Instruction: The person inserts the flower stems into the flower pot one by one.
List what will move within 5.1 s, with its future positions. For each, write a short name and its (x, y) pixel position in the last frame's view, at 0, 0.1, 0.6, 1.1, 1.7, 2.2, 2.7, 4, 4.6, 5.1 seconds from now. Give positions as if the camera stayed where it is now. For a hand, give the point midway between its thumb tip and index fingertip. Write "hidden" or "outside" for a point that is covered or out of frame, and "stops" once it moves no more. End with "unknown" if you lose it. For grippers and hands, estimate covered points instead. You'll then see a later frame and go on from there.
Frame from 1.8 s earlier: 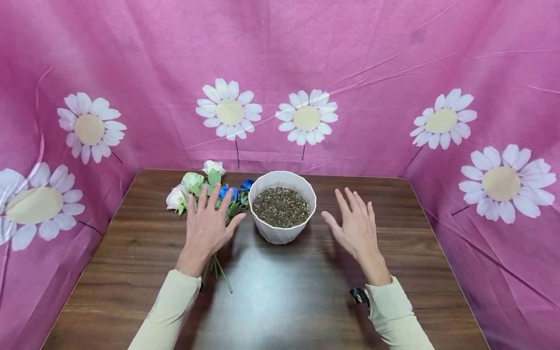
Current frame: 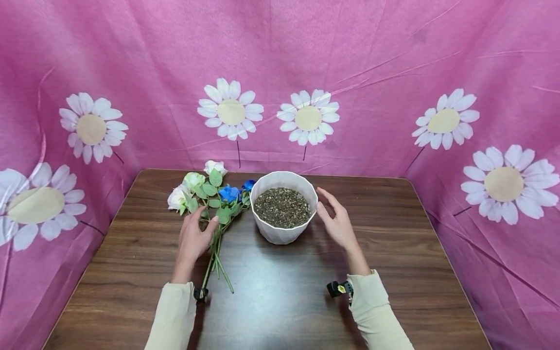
pale pink rose: (185, 204) (185, 204) (185, 204) (185, 204) (187, 205) (184, 204) (174, 195) (153, 163) (155, 154) (166, 146)
left hand: (212, 212) (211, 213) (202, 219) (201, 224) (203, 224) (197, 219) (189, 205) (171, 172) (170, 161) (183, 153)

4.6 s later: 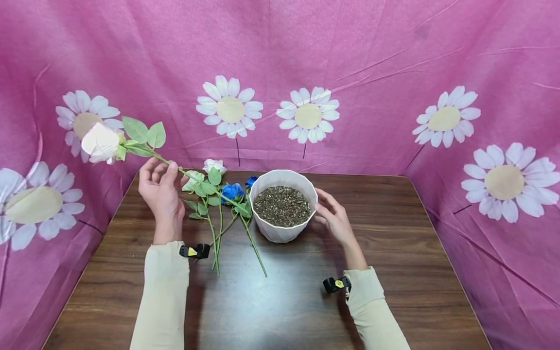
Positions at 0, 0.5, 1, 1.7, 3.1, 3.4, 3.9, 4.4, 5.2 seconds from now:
pale pink rose: (153, 154) (163, 145) (184, 139) (211, 137) (224, 143) (228, 144) (231, 147) (233, 148) (234, 150)
left hand: (169, 160) (181, 151) (203, 148) (227, 148) (241, 157) (244, 159) (247, 162) (248, 163) (250, 166)

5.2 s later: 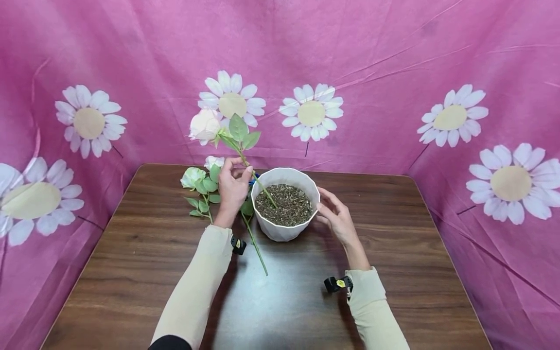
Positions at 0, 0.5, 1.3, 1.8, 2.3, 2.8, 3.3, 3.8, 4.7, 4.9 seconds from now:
greenish-white rose: (203, 193) (203, 193) (203, 193) (203, 193) (199, 198) (200, 199) (191, 195) (179, 185) (166, 174) (166, 171)
left hand: (252, 164) (246, 168) (205, 200) (213, 215) (209, 219) (209, 216) (201, 209) (193, 195) (181, 182) (181, 178)

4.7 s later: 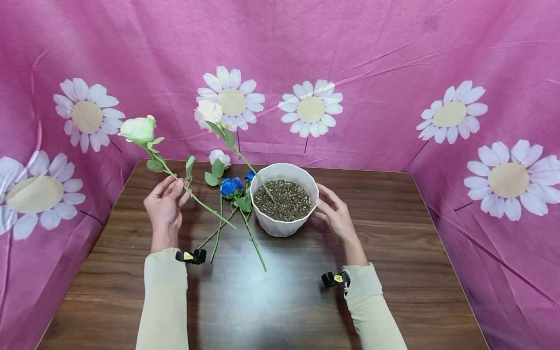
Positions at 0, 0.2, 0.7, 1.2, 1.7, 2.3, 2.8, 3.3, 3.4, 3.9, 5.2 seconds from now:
greenish-white rose: (165, 167) (165, 164) (161, 158) (163, 147) (176, 139) (197, 135) (198, 134) (200, 133) (204, 135) (220, 141) (232, 151)
left hand: (180, 177) (179, 174) (178, 165) (185, 158) (202, 154) (218, 154) (219, 153) (221, 153) (223, 154) (235, 160) (247, 172)

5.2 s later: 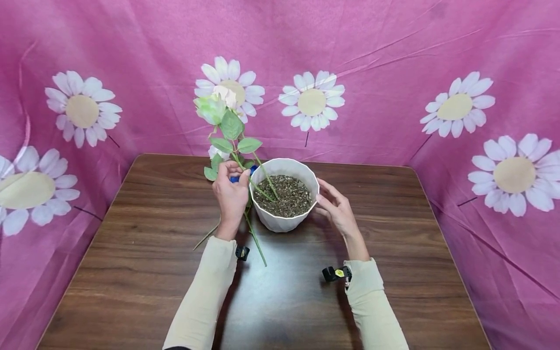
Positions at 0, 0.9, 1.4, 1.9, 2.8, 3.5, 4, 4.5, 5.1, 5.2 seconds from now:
greenish-white rose: (231, 146) (230, 148) (219, 149) stops
bright blue rose: (246, 214) (246, 214) (246, 214) (246, 214) (246, 214) (246, 214) (246, 214) (246, 214) (215, 195) (214, 194)
dark blue rose: (251, 172) (251, 172) (251, 172) (251, 172) (241, 192) (232, 181) (222, 172) (224, 179) (236, 187) (236, 187)
left hand: (247, 168) (243, 171) (226, 184) (218, 195) (230, 216) (225, 210) (223, 205) (226, 203) (220, 198) (220, 198)

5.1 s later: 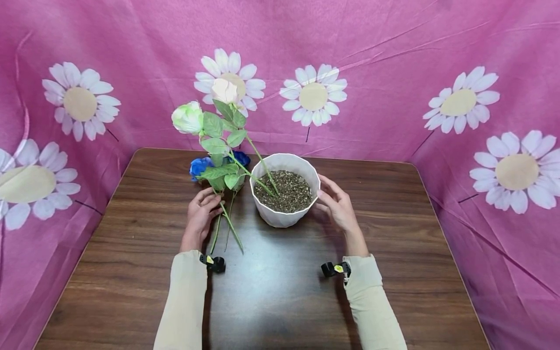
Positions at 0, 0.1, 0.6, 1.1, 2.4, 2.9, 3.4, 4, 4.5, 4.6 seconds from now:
bright blue rose: (215, 193) (214, 191) (203, 180) (193, 178) (158, 167) (151, 155) (185, 140) (236, 129) (262, 126) (266, 126)
left hand: (221, 193) (220, 193) (211, 184) (205, 181) (170, 161) (162, 144) (191, 130) (239, 127) (265, 132) (269, 133)

